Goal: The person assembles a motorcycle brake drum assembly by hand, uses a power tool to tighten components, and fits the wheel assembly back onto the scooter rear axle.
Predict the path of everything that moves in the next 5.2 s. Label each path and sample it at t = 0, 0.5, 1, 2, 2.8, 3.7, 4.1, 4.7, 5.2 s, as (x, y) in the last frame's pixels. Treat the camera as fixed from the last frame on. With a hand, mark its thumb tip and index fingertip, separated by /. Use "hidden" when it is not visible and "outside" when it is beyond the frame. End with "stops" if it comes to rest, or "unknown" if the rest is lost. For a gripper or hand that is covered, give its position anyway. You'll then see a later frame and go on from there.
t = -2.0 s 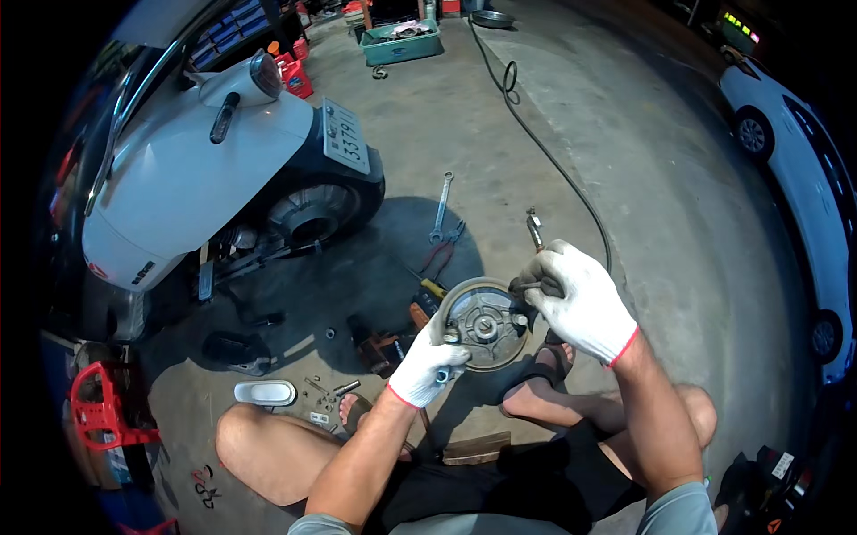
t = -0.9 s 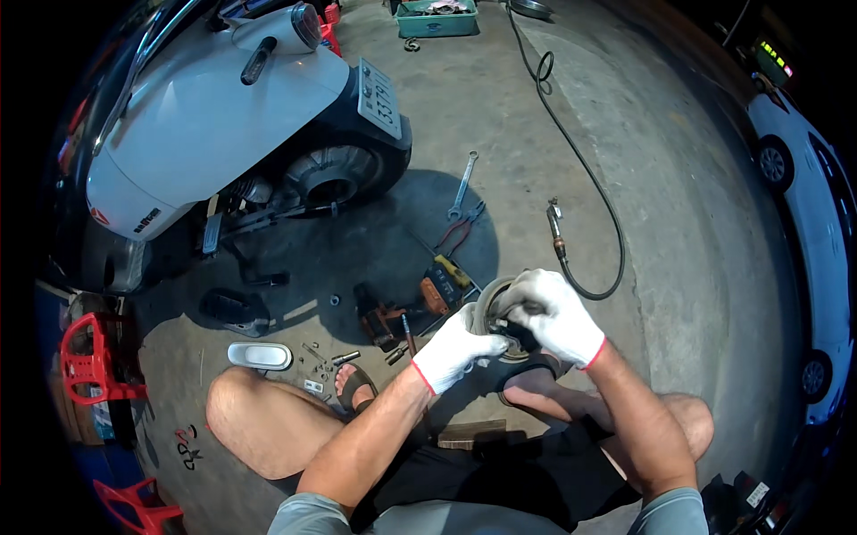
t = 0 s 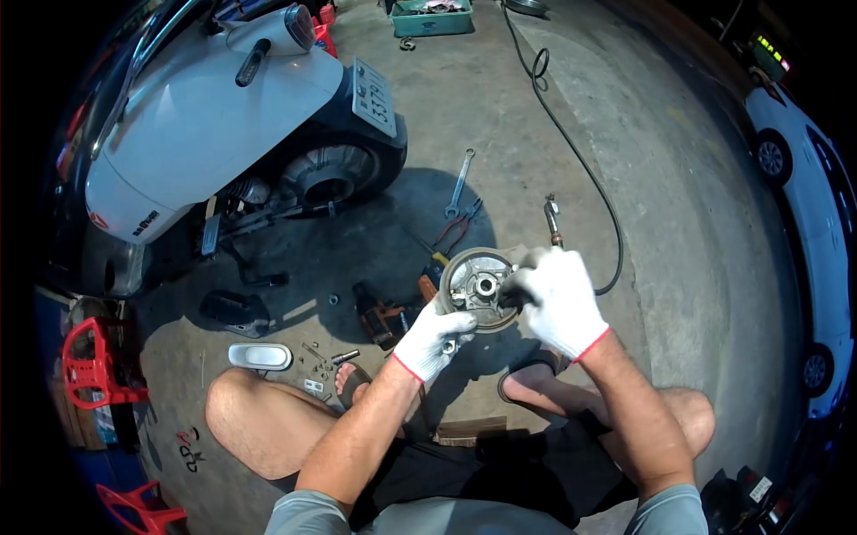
round metal brake backing plate: (482, 289) (480, 279) (483, 280) (466, 290) (473, 328) (469, 346) stops
dirty grey rag: (516, 288) (491, 295) (495, 305) (499, 318) (479, 384) stops
small brown cardboard box: hidden hidden hidden hidden hidden hidden (352, 438) (239, 381) (507, 271)
left hand: (477, 315)/(481, 292) (485, 322)/(477, 273) (486, 318)/(476, 278) (466, 314)/(454, 290) (470, 344)/(457, 328) (242, 290)/(234, 267) (352, 454)/(321, 438) (265, 402)/(212, 370) (501, 332)/(516, 212)
right hand: (532, 295)/(516, 286) (495, 320)/(481, 299) (509, 317)/(499, 301) (500, 315)/(496, 309) (484, 342)/(480, 333) (505, 323)/(510, 323) (527, 317)/(524, 315) (501, 306)/(497, 297) (515, 255)/(480, 238)

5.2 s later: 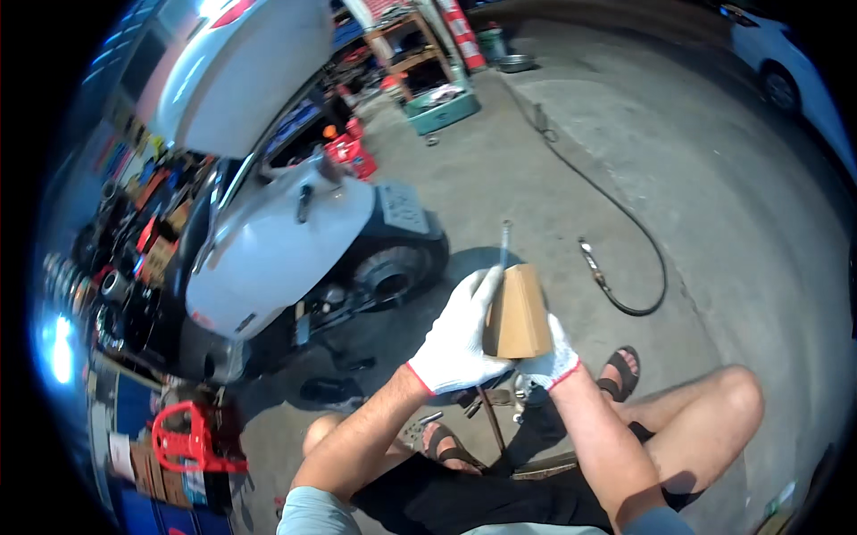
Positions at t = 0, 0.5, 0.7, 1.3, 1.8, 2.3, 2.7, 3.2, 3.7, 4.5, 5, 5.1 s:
small brown cardboard box: (517, 313) (490, 356) (492, 361) (498, 358) (491, 360) (483, 377) (485, 374) (322, 363) hidden hidden hidden hidden
clear plastic bag: hidden hidden hidden hidden hidden hidden (509, 370) (527, 333) (495, 342) (498, 355) (426, 324) (375, 325)
silver brake shoe ring: hidden hidden hidden hidden hidden hidden hidden (533, 332) (502, 339) (504, 352) (516, 336) (526, 332)
left hand: (515, 359)/(497, 267) (477, 379)/(487, 320) (476, 382)/(491, 329) (481, 388)/(484, 324) (478, 385)/(484, 329) (472, 401)/(478, 362) (474, 398)/(475, 359) (323, 387)/(297, 351) (319, 444)/(315, 436) (483, 354)/(478, 341) (395, 322)/(393, 320) (341, 330)/(338, 330)
right hand: (528, 300)/(498, 294) (507, 349)/(499, 334) (510, 353)/(501, 342) (518, 344)/(513, 326) (512, 355)/(510, 350) (502, 375)/(494, 375) (511, 368)/(503, 368) (554, 328)/(547, 325) (523, 322)/(517, 320) (520, 337)/(518, 336) (535, 327)/(530, 326) (546, 326)/(541, 324)

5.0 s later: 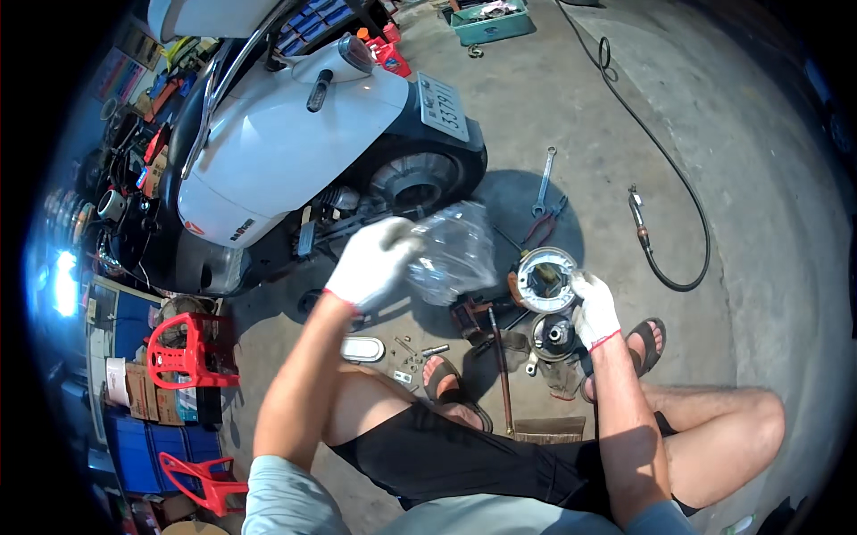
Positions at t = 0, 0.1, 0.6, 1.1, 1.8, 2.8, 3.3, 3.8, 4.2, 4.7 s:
clear plastic bag: (451, 251) (388, 244) hidden hidden hidden hidden hidden hidden hidden hidden
silver brake shoe ring: (548, 280) (559, 277) (556, 274) (553, 277) (552, 301) (555, 299) (547, 298) (553, 314) (559, 326) (566, 330)
left hand: (415, 244)/(412, 241) (345, 247)/(343, 246) (382, 443)/(383, 435) (362, 202)/(359, 196) (528, 300)/(530, 291) (530, 305)/(532, 292) (519, 284)/(522, 271) (539, 300)/(543, 296) (548, 307)/(545, 304) (555, 317)/(551, 316)
right hand: (572, 275)/(565, 271) (583, 275)/(577, 271) (582, 275)/(576, 266) (578, 272)/(572, 268) (577, 289)/(571, 286) (586, 296)/(576, 283) (571, 293)/(564, 288) (577, 298)/(571, 292) (574, 309)/(568, 308) (585, 317)/(578, 315)

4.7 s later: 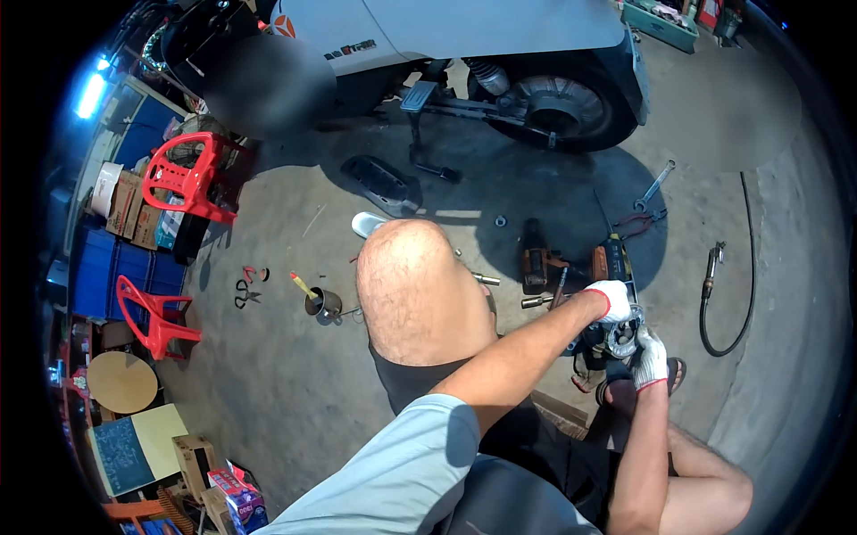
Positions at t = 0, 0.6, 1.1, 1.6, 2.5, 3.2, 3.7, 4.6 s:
silver brake shoe ring: (621, 328) (619, 328) (612, 333) stops
left hand: (626, 312)/(617, 308) (622, 308)/(612, 309) (616, 317)/(606, 311) (623, 324)/(617, 324) (608, 326)/(601, 319) (607, 325)/(600, 317) (609, 326)/(600, 317) (606, 319)/(596, 306)
right hand: (640, 325)/(634, 320) (627, 333)/(620, 324) (618, 340)/(616, 328) stops

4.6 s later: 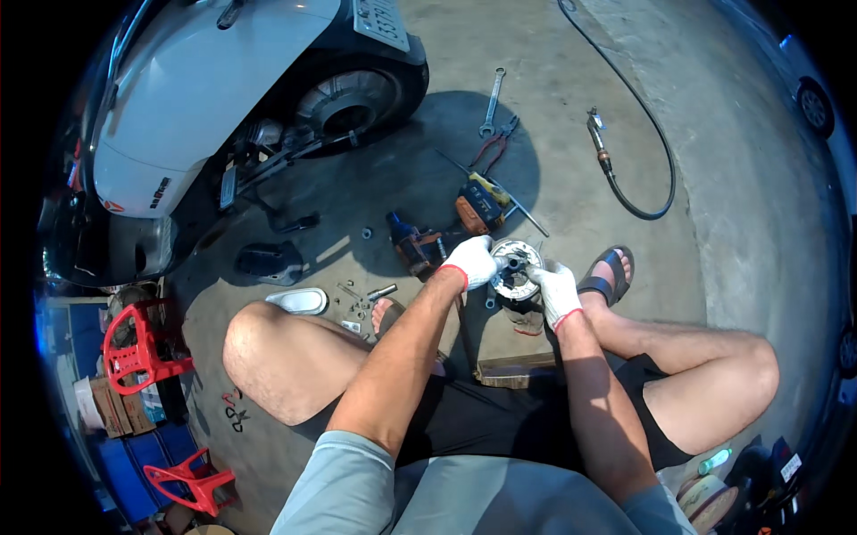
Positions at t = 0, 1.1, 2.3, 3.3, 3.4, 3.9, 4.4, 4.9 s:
left hand: (505, 260)/(492, 253) (512, 256)/(499, 252) (510, 242)/(504, 232) (500, 246)/(497, 236) (501, 247)/(498, 235) (499, 248)/(497, 239) (504, 250)/(502, 237) (507, 251)/(507, 241)
right hand: (529, 269)/(528, 260) (526, 263)/(539, 270) (522, 253)/(522, 255) (501, 258)/(509, 269) (502, 258)/(509, 267) (498, 259)/(506, 269) (504, 262)/(516, 272) (515, 267)/(520, 272)

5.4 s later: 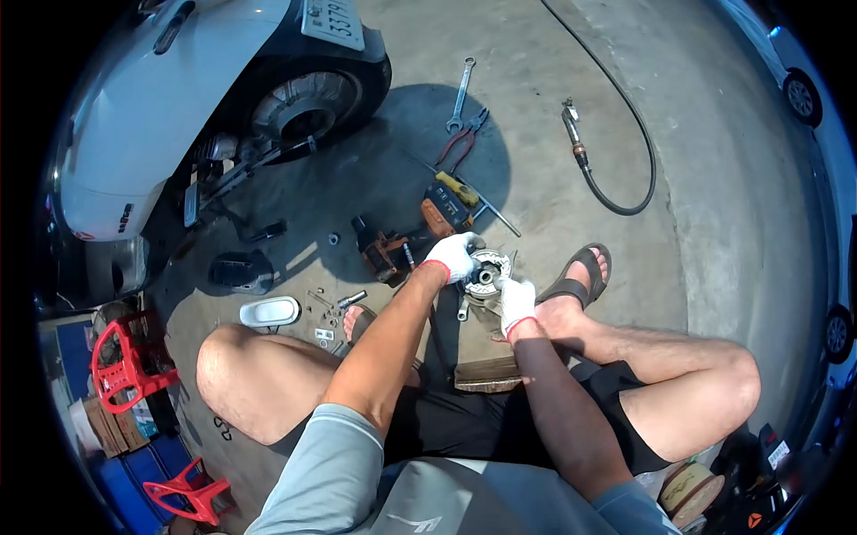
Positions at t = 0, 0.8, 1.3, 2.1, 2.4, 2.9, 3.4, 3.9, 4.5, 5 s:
silver brake shoe ring: (486, 273) (515, 283) (509, 291) (513, 274) (519, 273) (520, 274) (516, 273) (515, 271) (521, 275) (523, 277)
left hand: (480, 264)/(480, 244) (509, 280)/(494, 272) (501, 287)/(485, 281) (505, 270)/(480, 262) (510, 267)/(485, 254) (515, 269)/(488, 259) (514, 265)/(489, 265) (516, 264)/(487, 262) (525, 267)/(489, 264) (527, 265)/(492, 266)
right hand: (497, 275)/(497, 273) (529, 273)/(526, 271) (519, 277)/(519, 273) (523, 260)/(525, 257) (530, 260)/(529, 257) (531, 263)/(528, 261) (528, 257)/(520, 258) (529, 248)/(532, 264) (534, 255)/(542, 271) (536, 256)/(544, 275)

